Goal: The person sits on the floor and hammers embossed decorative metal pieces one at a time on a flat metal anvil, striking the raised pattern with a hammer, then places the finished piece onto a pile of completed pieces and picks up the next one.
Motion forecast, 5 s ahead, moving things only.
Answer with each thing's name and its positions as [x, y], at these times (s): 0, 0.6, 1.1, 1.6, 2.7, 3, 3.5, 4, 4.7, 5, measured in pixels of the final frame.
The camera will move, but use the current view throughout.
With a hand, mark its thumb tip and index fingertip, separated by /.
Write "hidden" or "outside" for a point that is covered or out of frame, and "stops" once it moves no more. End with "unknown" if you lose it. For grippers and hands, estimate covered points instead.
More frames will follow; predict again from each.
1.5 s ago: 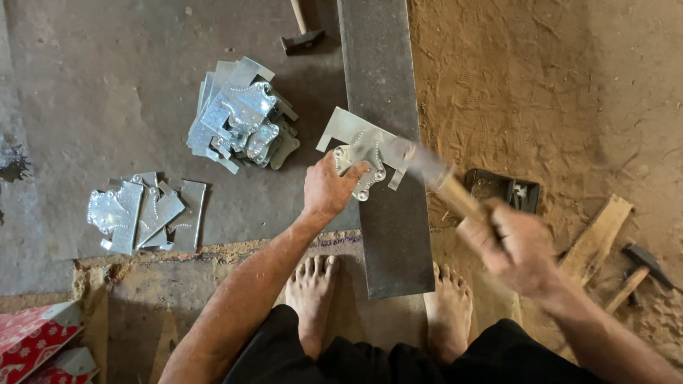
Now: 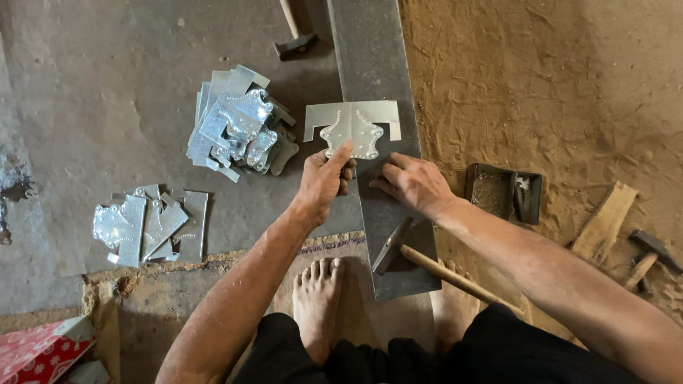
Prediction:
wooden-handled hammer: [432, 266] [427, 262] [456, 205] [423, 197] [430, 247] stops
embossed metal plate: [352, 126] [364, 140] [363, 139] [366, 135] [244, 100] [242, 70] stops
embossed metal plate: [121, 227] [121, 227] [121, 227] [121, 227] [121, 227] [141, 215] [165, 189] [200, 152] [349, 138] [362, 149]
left hand: [348, 145]/[350, 167] [367, 169]/[362, 179] [368, 170]/[357, 174] [368, 170]/[356, 177] [247, 161]/[251, 177] [169, 214]/[157, 218] [327, 284]/[331, 262] [264, 193]/[256, 179] [353, 159]/[342, 148] [365, 162]/[355, 150]
right hand: [382, 186]/[394, 180] [443, 279]/[462, 269] [470, 236]/[487, 242] [453, 230]/[475, 234] [472, 208]/[477, 201] [486, 186]/[479, 179] [494, 193]/[492, 192] [488, 162]/[485, 160] [396, 177]/[395, 171] [426, 253]/[444, 241]

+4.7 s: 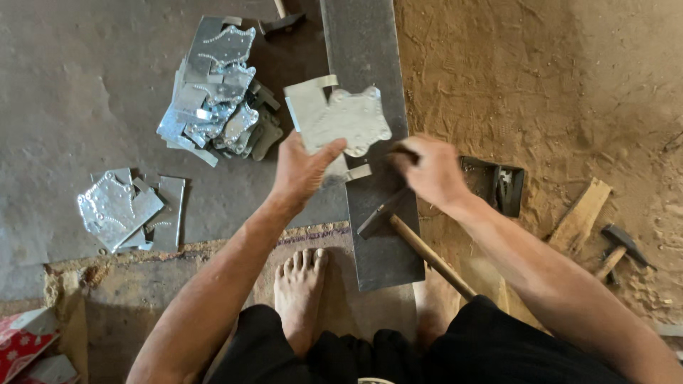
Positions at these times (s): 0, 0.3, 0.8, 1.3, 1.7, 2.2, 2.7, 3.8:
wooden-handled hammer: [416, 243] [415, 242] [426, 193] [424, 186] [426, 184] [414, 179] [529, 149] [414, 250]
embossed metal plate: [336, 126] [349, 139] [346, 139] [344, 137] [345, 136] [345, 137] [348, 138] [300, 133]
left hand: [339, 149]/[328, 137] [352, 153]/[341, 140] [352, 153]/[333, 146] [352, 154]/[331, 146] [353, 154]/[331, 147] [354, 154]/[331, 144] [352, 154]/[330, 143] [293, 147]/[284, 129]
right hand: [384, 169]/[383, 163] [411, 247]/[430, 236] [439, 230]/[449, 238] [426, 207]/[443, 211] [422, 206]/[438, 211] [428, 207]/[445, 214] [504, 220]/[482, 217] [430, 192]/[426, 197]

